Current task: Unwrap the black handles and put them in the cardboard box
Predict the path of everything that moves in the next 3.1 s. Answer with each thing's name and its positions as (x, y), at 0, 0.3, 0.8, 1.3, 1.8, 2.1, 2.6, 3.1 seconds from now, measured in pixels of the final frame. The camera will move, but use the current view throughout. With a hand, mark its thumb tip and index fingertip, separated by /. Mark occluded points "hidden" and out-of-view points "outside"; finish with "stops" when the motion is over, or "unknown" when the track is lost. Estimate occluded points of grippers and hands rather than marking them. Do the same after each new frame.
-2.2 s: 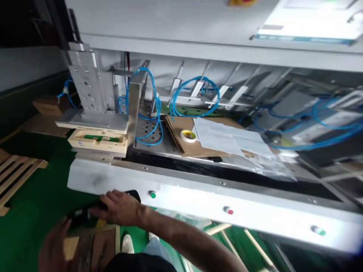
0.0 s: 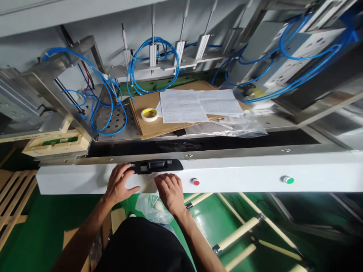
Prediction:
clear plastic wrap: (149, 181) (149, 181) (149, 181) (151, 182) (153, 177) (155, 174) stops
left hand: (138, 181)/(134, 170) (133, 177)/(134, 177) (128, 176)/(127, 175) (127, 176)/(125, 175) (125, 169)/(123, 171) (126, 167)/(124, 168) (123, 163)/(126, 163) (138, 173)/(146, 166)
right hand: (158, 181)/(154, 177) (158, 177)/(155, 175) (162, 176)/(161, 173) (171, 176)/(169, 174) (171, 169)/(167, 167) (181, 168)/(175, 160) (151, 172)/(146, 161) (149, 175)/(146, 164)

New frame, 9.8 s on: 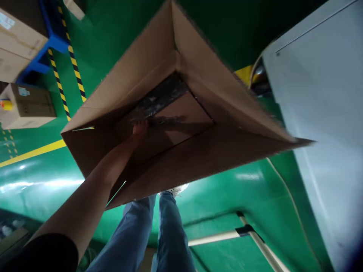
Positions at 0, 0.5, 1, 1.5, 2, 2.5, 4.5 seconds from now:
black plastic handle: (159, 120) (159, 127) (158, 138) hidden hidden hidden hidden
clear plastic wrap: (161, 120) (161, 125) (162, 132) hidden hidden hidden hidden

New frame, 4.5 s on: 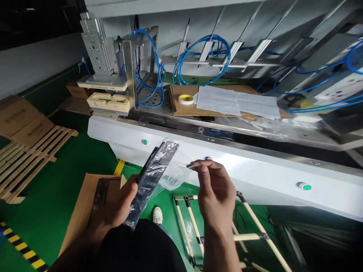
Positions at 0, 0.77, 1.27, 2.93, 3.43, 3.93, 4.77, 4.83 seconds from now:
black plastic handle: hidden (150, 162) (158, 163) hidden (144, 185) (148, 182) (136, 178) (136, 177)
clear plastic wrap: (159, 174) (159, 162) (165, 161) (156, 180) (157, 189) (156, 190) (151, 188) (151, 188)
right hand: (198, 166)/(195, 165) (156, 175)/(157, 180) (146, 174)/(150, 179) (162, 198)/(161, 185) (177, 158)/(168, 165) (170, 163)/(161, 163) (182, 155)/(171, 158) (184, 155)/(174, 157)

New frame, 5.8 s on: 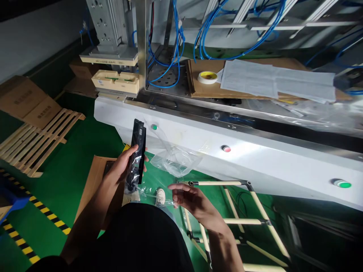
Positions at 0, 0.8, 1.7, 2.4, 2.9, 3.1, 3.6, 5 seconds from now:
black plastic handle: (137, 155) (139, 161) (173, 124) (182, 118) (176, 100) (175, 101) (172, 101) (176, 106)
clear plastic wrap: (156, 178) (154, 176) (185, 142) (198, 131) (198, 124) (198, 123) (202, 123) (190, 138)
left hand: (138, 145)/(147, 148) (142, 154)/(143, 158) (177, 128)/(174, 122) (181, 119)/(183, 117) (177, 103)/(176, 104) (176, 101)/(177, 101) (172, 103)/(177, 100) (181, 100)/(176, 104)
right hand: (173, 196)/(168, 188) (178, 142)/(170, 149) (228, 127)/(211, 136) (235, 131)/(219, 139) (230, 127)/(216, 137) (229, 127)/(216, 137) (239, 122)/(223, 134) (197, 159)/(191, 162)

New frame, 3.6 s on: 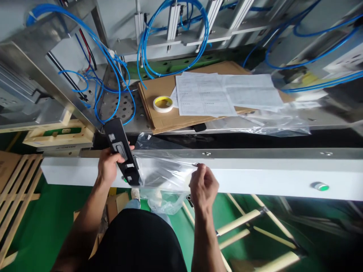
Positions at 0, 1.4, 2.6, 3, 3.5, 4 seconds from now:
black plastic handle: (123, 153) (133, 146) (132, 172) (137, 169) (131, 166) (132, 153)
clear plastic wrap: (164, 170) (161, 174) (165, 163) (171, 166) (171, 163) (167, 173)
left hand: (123, 157)/(129, 147) (136, 139)/(134, 141) (135, 161)/(139, 163) (139, 159)/(141, 165) (135, 155)/(140, 160) (134, 143)/(138, 147)
right hand: (201, 160)/(191, 167) (175, 212)/(172, 206) (165, 162)/(173, 152) (179, 141)/(177, 142) (188, 137)/(190, 141) (163, 170)/(171, 146)

